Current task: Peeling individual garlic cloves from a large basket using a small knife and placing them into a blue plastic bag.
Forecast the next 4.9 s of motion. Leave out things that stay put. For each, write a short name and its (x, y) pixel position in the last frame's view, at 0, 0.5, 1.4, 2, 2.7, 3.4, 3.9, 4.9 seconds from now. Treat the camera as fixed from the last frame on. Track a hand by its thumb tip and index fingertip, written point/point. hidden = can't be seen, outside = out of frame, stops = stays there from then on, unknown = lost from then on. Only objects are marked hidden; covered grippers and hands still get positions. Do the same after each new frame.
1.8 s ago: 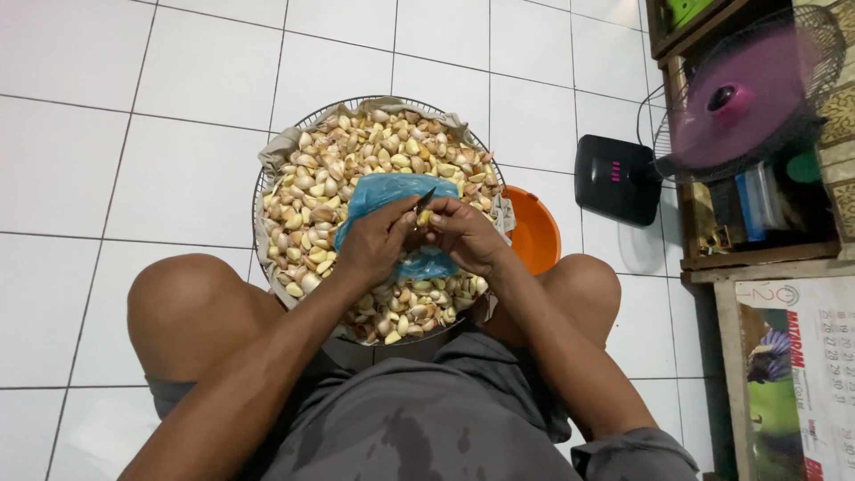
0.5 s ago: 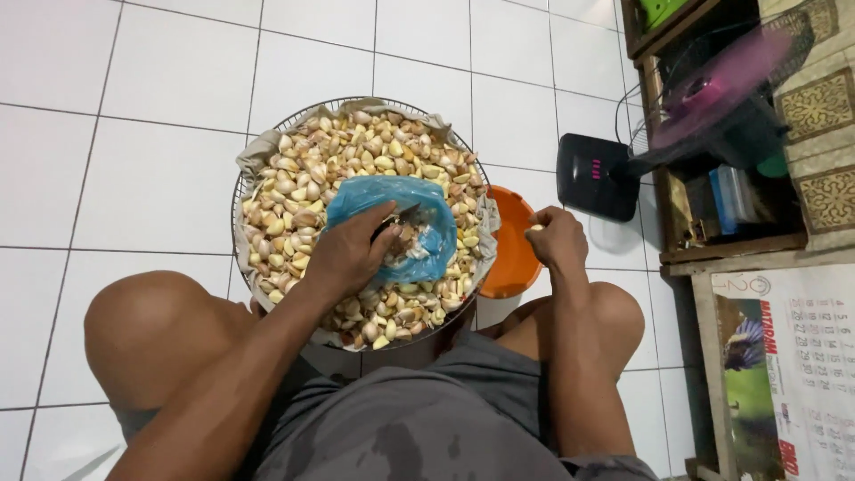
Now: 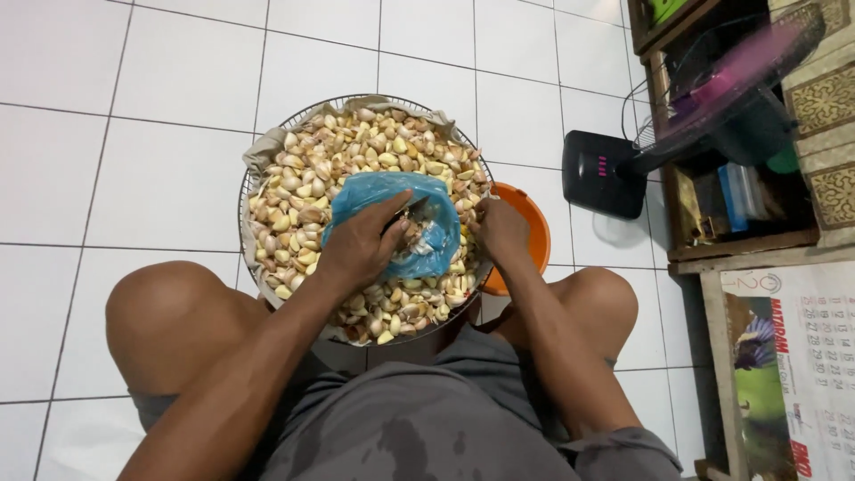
garlic clove: hidden (459, 200) (421, 216) (417, 223) (510, 191) hidden hidden hidden
garlic clove: hidden hidden hidden hidden hidden hidden (474, 199) (409, 232)
right hand: (468, 227)/(475, 215) (459, 207)/(455, 188) (420, 221)/(418, 209) (413, 223)/(418, 212) (505, 188)/(509, 182) (458, 228)/(458, 220) (470, 212)/(471, 188) (406, 235)/(409, 218)

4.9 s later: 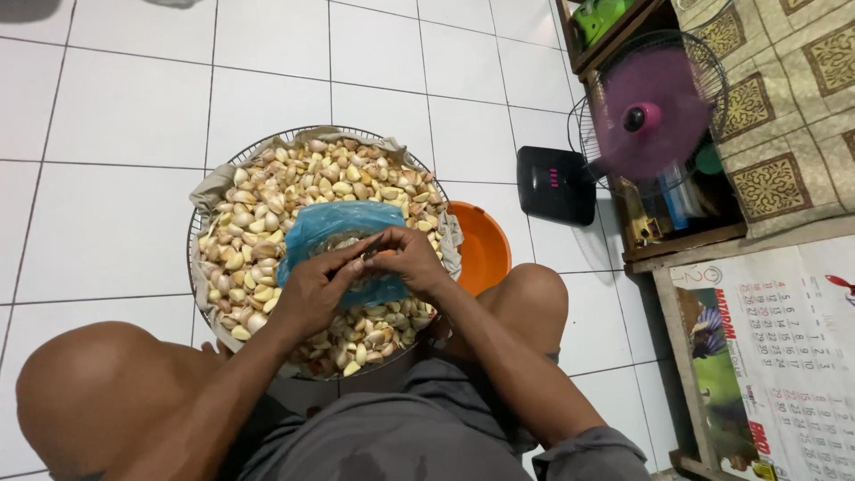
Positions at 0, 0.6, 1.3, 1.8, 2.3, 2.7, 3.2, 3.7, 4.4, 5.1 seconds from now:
small knife: (370, 250) (360, 236) (366, 247) (369, 243) (352, 237) (350, 251) (363, 244) (359, 252) (361, 254) (356, 248)
garlic clove: (367, 258) (362, 252) (360, 251) (364, 255) (370, 247) (487, 221) hidden hidden hidden hidden
garlic clove: hidden hidden hidden hidden hidden hidden hidden (430, 216) (372, 252) (365, 254)
left hand: (354, 258)/(365, 236) (350, 247)/(354, 232) (359, 257)/(356, 232) (349, 252)/(355, 237) (342, 242)/(345, 227) (353, 259)/(345, 239) (359, 259)/(355, 237) (353, 269)/(354, 254) (354, 265)/(356, 237) (345, 256)/(354, 238)
right hand: (365, 261)/(367, 244) (355, 262)/(357, 239) (362, 256)/(361, 244) (361, 256)/(370, 246) (368, 242)/(367, 239) (478, 221)/(482, 212) (432, 238)/(428, 222) (423, 218)/(426, 212) (375, 238)/(373, 233) (372, 244)/(371, 239)

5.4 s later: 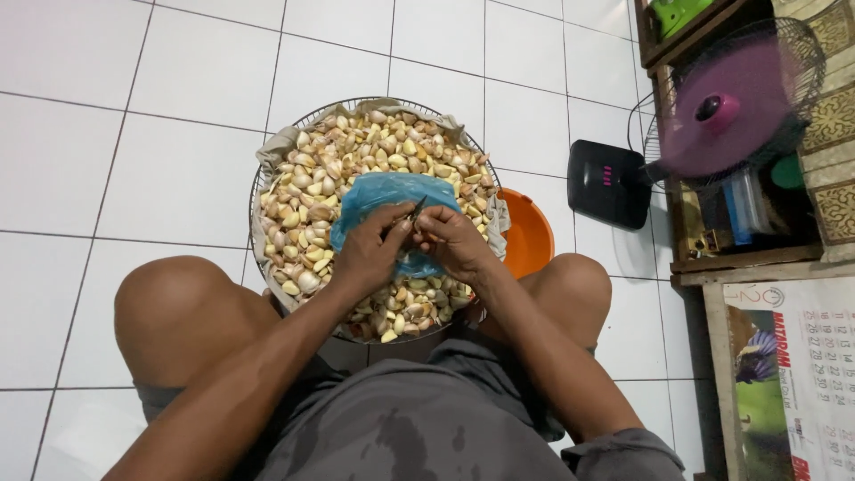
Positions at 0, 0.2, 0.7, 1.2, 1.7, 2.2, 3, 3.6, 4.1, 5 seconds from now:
small knife: (415, 211) (401, 200) (418, 219) (417, 221) (405, 203) (414, 220) hidden hidden hidden (410, 209)
garlic clove: (415, 224) (418, 221) (420, 222) (420, 224) (419, 221) (423, 211) (422, 217) (423, 222) (421, 221) (496, 204)
left hand: (401, 216)/(410, 199) (393, 209)/(400, 191) (409, 230)/(413, 205) (408, 227)/(417, 206) (394, 208)/(401, 193) (412, 232)/(412, 211) (404, 219)/(415, 210) (406, 218)/(413, 206) (399, 220)/(409, 205) (398, 218)/(398, 202)
right hand: (419, 220)/(420, 216) (422, 220)/(422, 212) (428, 214)/(422, 205) (428, 219)/(427, 209) (421, 226)/(422, 202) (425, 219)/(427, 200) (418, 224)/(423, 207) (416, 230)/(422, 200) (417, 229)/(422, 199) (500, 206)/(500, 190)

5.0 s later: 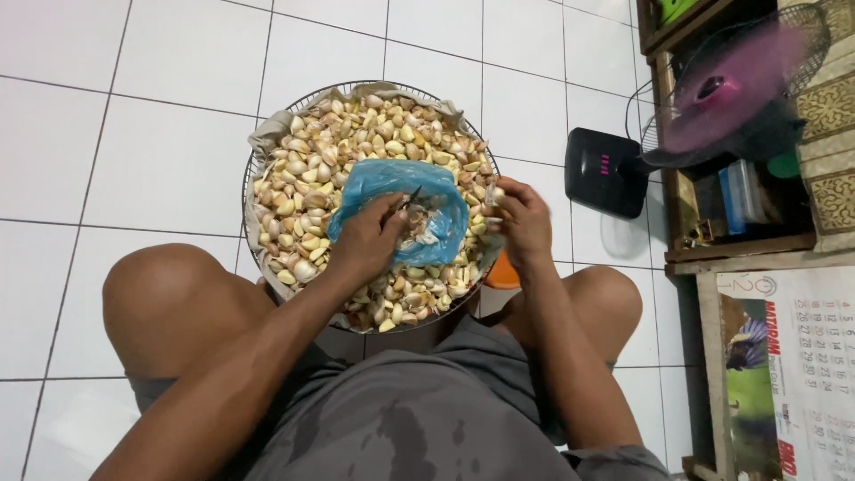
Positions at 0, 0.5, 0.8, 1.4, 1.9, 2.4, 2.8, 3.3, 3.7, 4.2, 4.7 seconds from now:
small knife: (409, 200) (414, 201) (415, 201) (416, 201) (418, 206) (413, 206) (420, 216) (425, 218) (404, 191) (422, 217) (421, 215)
garlic clove: hidden hidden hidden hidden (735, 159) (428, 203) (427, 197) (424, 201) (421, 216) (425, 204) (423, 215)
left hand: (397, 209)/(397, 193) (406, 214)/(407, 194) (406, 216)/(410, 194) (408, 216)/(411, 196) (415, 218)/(415, 194) (406, 213)/(409, 186) (413, 223)/(416, 190) (416, 230)/(423, 202) (392, 202)/(397, 182) (413, 229)/(410, 200) (413, 221)/(419, 199)
right hand: (500, 197)/(499, 181) (500, 224)/(497, 212) (456, 242)/(457, 239) (450, 218)/(456, 218) (735, 166)/(729, 153) (439, 201)/(426, 193) (433, 199)/(420, 181) (431, 209)/(418, 207) (430, 213)/(414, 215) (428, 212)/(423, 198) (429, 214)/(425, 206)

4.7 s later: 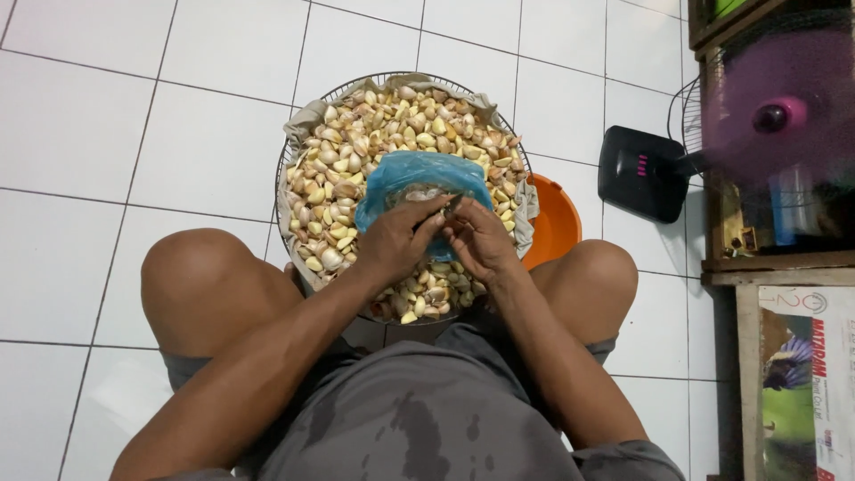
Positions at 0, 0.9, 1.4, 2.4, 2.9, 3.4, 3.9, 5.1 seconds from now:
small knife: (448, 208) (445, 196) (443, 192) (449, 206) (444, 203) (437, 202) (442, 208) (436, 193)
left hand: (439, 214)/(446, 192) (433, 201)/(441, 188) (434, 199)/(441, 186) (433, 212)/(441, 189) (437, 207)/(443, 192) (439, 207)/(441, 191) (443, 215)/(445, 191) (429, 202)/(425, 180)
right hand: (455, 208)/(451, 200) (450, 206)/(455, 191) (452, 210)/(449, 188) (452, 210)/(451, 204) (446, 207)/(448, 204) (450, 212)/(455, 202) (452, 214)/(455, 202) (520, 206)/(518, 191)

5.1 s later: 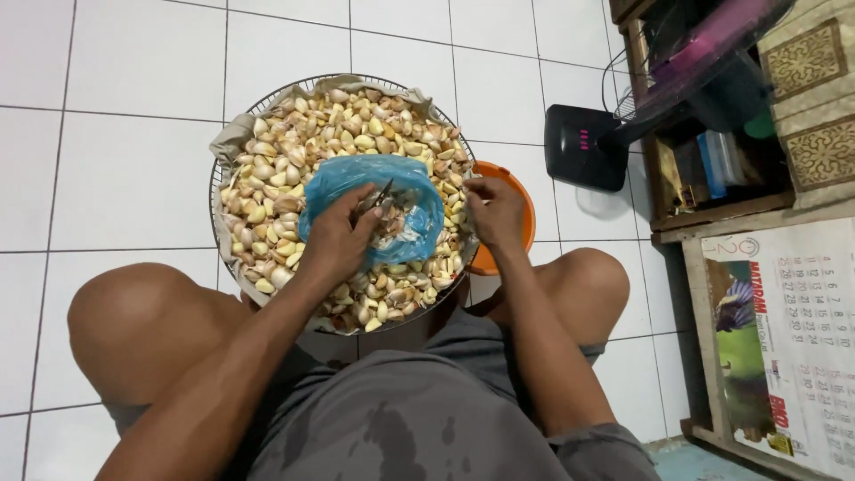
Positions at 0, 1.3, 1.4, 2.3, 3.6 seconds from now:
small knife: (381, 195) (393, 220) (392, 219) (373, 188) (385, 196)
garlic clove: (469, 186) (398, 203) (397, 203) (386, 212) (397, 203)
left hand: (375, 206)/(369, 183) (390, 230)/(393, 190) (387, 232)/(391, 193) (365, 198)/(365, 178) (369, 211)/(376, 187)
right hand: (469, 195)/(465, 181) (403, 205)/(395, 191) (403, 203)/(393, 189) (393, 215)/(387, 202) (398, 206)/(401, 197)

